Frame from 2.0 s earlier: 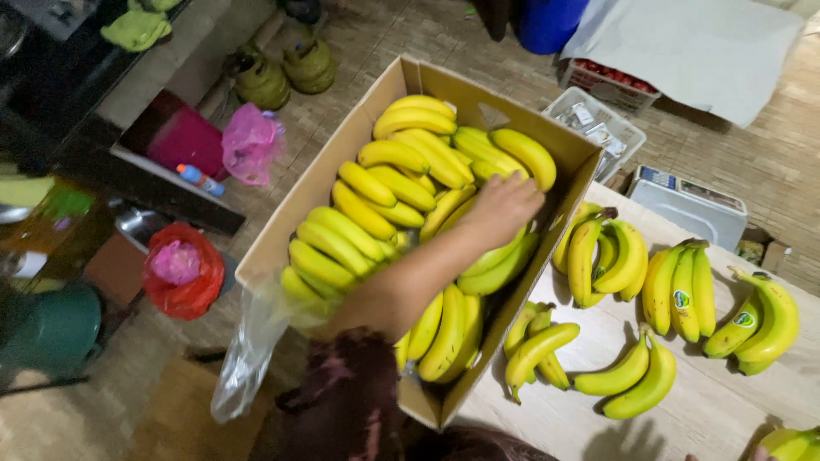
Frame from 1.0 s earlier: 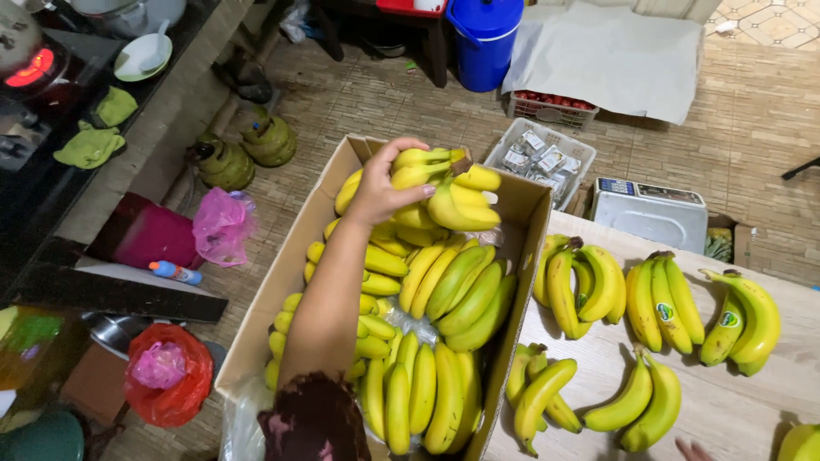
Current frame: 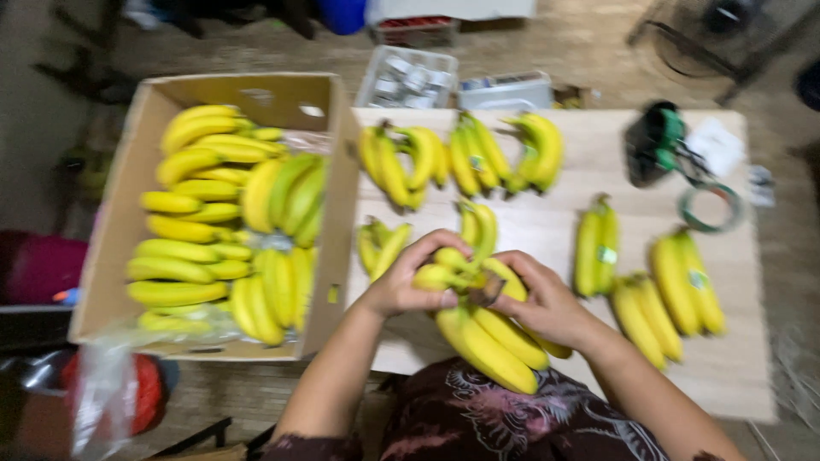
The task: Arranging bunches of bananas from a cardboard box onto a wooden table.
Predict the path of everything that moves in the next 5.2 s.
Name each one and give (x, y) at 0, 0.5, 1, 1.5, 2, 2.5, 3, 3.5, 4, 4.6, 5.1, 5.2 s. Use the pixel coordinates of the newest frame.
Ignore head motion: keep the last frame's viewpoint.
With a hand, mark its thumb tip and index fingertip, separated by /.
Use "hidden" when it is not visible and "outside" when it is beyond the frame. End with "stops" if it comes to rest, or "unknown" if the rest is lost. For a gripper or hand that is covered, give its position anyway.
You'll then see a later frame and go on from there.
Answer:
yellow banana bunch, split down to one banana: (487, 314) (531, 346) (527, 349) (537, 351) (586, 380) (621, 403) (598, 384) (546, 373) (446, 340) (513, 316) (546, 371) (472, 359)
left hand: (453, 309)/(465, 254) (532, 371)/(528, 350) (502, 355)/(494, 345) (504, 353)/(501, 341) (535, 382)/(538, 370) (613, 450)/(598, 438) (566, 383)/(557, 402) (517, 380)/(515, 397) (412, 348)/(397, 357) (491, 297)/(472, 299) (528, 384)/(498, 364) (490, 367)/(466, 364)
right hand: (484, 302)/(483, 270) (538, 354)/(528, 315) (536, 343)/(518, 297) (536, 369)/(522, 322) (606, 371)/(555, 357) (647, 434)/(565, 399) (619, 423)/(568, 374) (589, 413)/(543, 370) (537, 231)/(533, 219) (530, 341)/(516, 269) (554, 389)/(548, 357) (575, 379)/(578, 347)

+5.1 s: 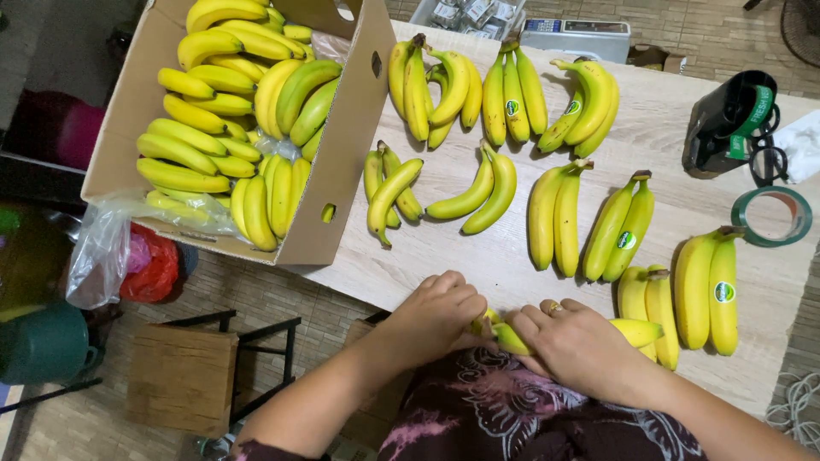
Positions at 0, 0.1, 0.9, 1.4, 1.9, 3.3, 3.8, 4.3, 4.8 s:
yellow banana bunch, split down to one banana: (510, 333) (436, 302) (453, 310) (527, 303) (507, 309) (483, 310) (487, 313) (488, 284) (467, 296)
large single yellow banana: hidden (629, 335) (766, 314) (767, 324) (767, 324) (779, 315) (725, 265) (725, 279) (725, 279)
small bunch of yellow bananas: (648, 307) (648, 307) (648, 307) (648, 307) (671, 317) (582, 336) (582, 336) (582, 336) (595, 326)
left hand: (488, 341)/(464, 314) (454, 315)/(431, 306) (424, 296)/(433, 269) (493, 279)/(505, 253) (478, 281)/(487, 257) (447, 278)/(453, 255) (462, 266)/(453, 249) (467, 238)/(443, 242) (474, 265)/(456, 253)
right hand: (517, 354)/(521, 321) (543, 350)/(557, 321) (757, 283)/(771, 283) (785, 321)/(818, 318) (613, 342)/(665, 328) (726, 285)/(810, 290) (689, 283)/(738, 275) (631, 303)/(653, 280) (588, 359)/(607, 316)

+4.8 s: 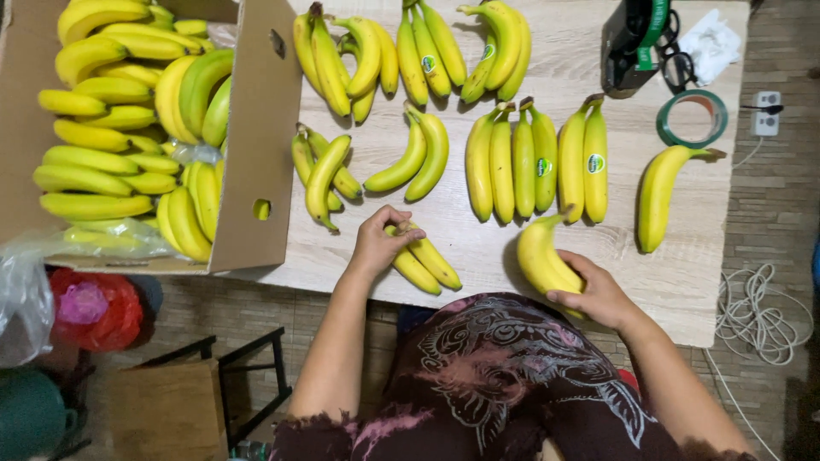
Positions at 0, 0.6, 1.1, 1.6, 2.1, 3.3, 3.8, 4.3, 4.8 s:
yellow banana bunch, split down to one banana: (423, 262) (415, 253) (414, 253) (415, 251) (410, 242) (377, 211) (324, 205) (387, 218) (361, 214)
large single yellow banana: (657, 193) (657, 193) (635, 171) (623, 158) (615, 170) stops
small single yellow banana: hidden hidden hidden hidden hidden hidden (461, 159) (406, 146) (392, 150)
small bunch of yellow bananas: (548, 262) (699, 262) (700, 269) (700, 269) (700, 269) (700, 269) (700, 269) (700, 269) hidden
curved yellow-green banana pair: (414, 156) (414, 156) (414, 156) (414, 156) (414, 156) (414, 156) (414, 156) (388, 149) (363, 148)
left hand: (422, 230)/(403, 223) (412, 241)/(382, 211) (413, 267)/(379, 246) (418, 266)/(392, 248) (402, 263)/(393, 239) (369, 195)/(378, 190) (332, 167)/(327, 164) (386, 233)/(394, 205) (348, 245)/(354, 221)
right hand: (550, 296)/(561, 251) (660, 264)/(732, 248) (621, 193)/(649, 184) (613, 181)/(654, 153) (630, 184)/(669, 164) (393, 190)/(392, 176) (442, 143)/(455, 116) (398, 139)/(435, 119) (379, 148)/(395, 97)

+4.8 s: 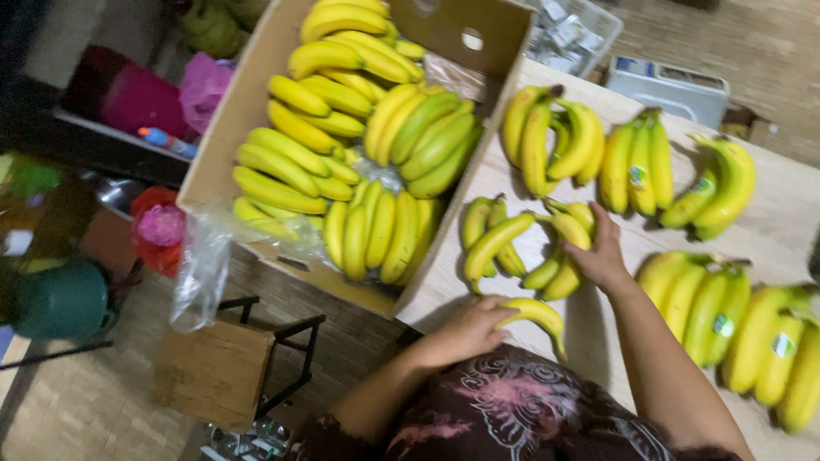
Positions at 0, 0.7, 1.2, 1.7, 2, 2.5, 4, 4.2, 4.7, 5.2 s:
curved yellow-green banana pair: (561, 250) (582, 247) stops
green-yellow banana bunch: (436, 141) (436, 141) (438, 130) (422, 77) (416, 85) (529, 250) outside outside outside outside
left hand: (507, 335)/(519, 313) (395, 177)/(389, 131) (449, 187)/(471, 136) (417, 66)/(441, 36) (377, 48)/outside (544, 121)/(573, 146) outside outside outside outside
right hand: (559, 243)/(592, 199) (573, 242)/(629, 220) (568, 275)/(615, 252) (475, 219)/(515, 161) (441, 192)/(538, 99) (582, 212)/(509, 195) outside/(728, 414) outside/(729, 440) outside outside

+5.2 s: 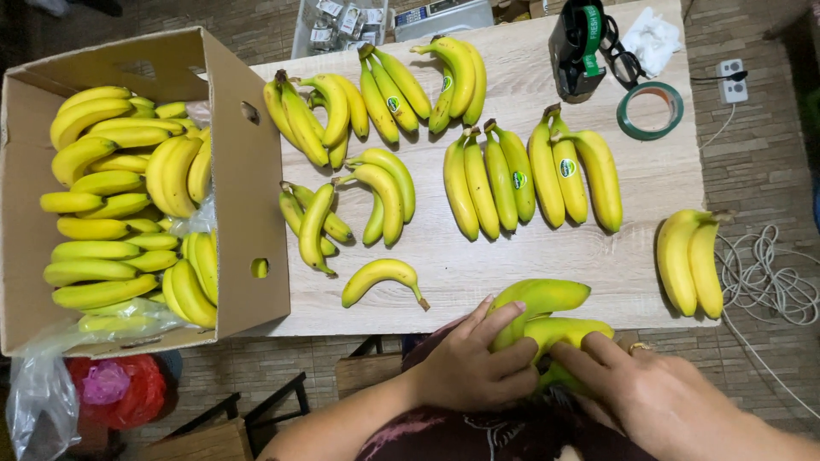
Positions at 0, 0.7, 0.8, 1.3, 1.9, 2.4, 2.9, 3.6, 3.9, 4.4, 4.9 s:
green-yellow banana bunch: (548, 327) (437, 290) (431, 297) (433, 277) (442, 244) (446, 258) (462, 291) (402, 307) (429, 281) (447, 276) (478, 285)
single green banana with sticker: hidden (644, 172) (628, 168) (622, 155) (627, 170) stops
single yellow-green banana: hidden hidden hidden hidden hidden hidden hidden (652, 276) (631, 247) (612, 293) (612, 293)
left hand: (533, 364)/(525, 375) (430, 338)/(407, 329) (420, 340)/(399, 333) (423, 319)/(402, 311) (407, 280)/(395, 264) (411, 273)/(397, 242) (468, 335)/(453, 296) (393, 341)/(379, 332) (414, 316)/(397, 311) (406, 291)/(400, 288) (433, 299)/(456, 277)
right hand: (575, 401)/(552, 354) (609, 141)/(640, 106) (604, 131)/(624, 116) (583, 190)/(634, 162) (587, 182)/(589, 161) (513, 274)/(467, 250) (470, 340)/(456, 305) (616, 235)/(635, 231) (593, 242)/(616, 236) (603, 296)/(633, 270) (541, 259)/(544, 210)

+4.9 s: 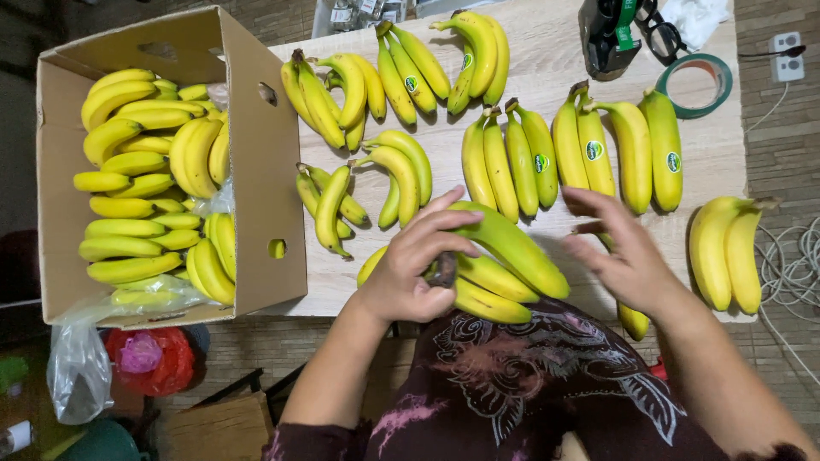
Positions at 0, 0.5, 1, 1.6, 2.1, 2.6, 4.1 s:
green-yellow banana bunch: (497, 265) (496, 232) (485, 320) (490, 314) (463, 318) (465, 306) (593, 290)
single yellow-green banana: (629, 305) (629, 305) (629, 305) (629, 305) (629, 305) (665, 273) (663, 234)
single green banana: hidden hidden hidden (672, 404) (647, 275) (663, 249) (671, 267)
left hand: (450, 279)/(474, 256) (441, 214)/(441, 209) (464, 316)/(463, 303) (487, 361)/(497, 355) (441, 323)/(449, 325) (438, 303)/(448, 300) (572, 249)/(585, 223)
right hand: (566, 241)/(572, 189) (457, 301)/(461, 249) (512, 370)/(491, 330) (687, 438)/(636, 372) (644, 251)/(652, 231) (645, 272)/(694, 231) (585, 271)/(605, 229)

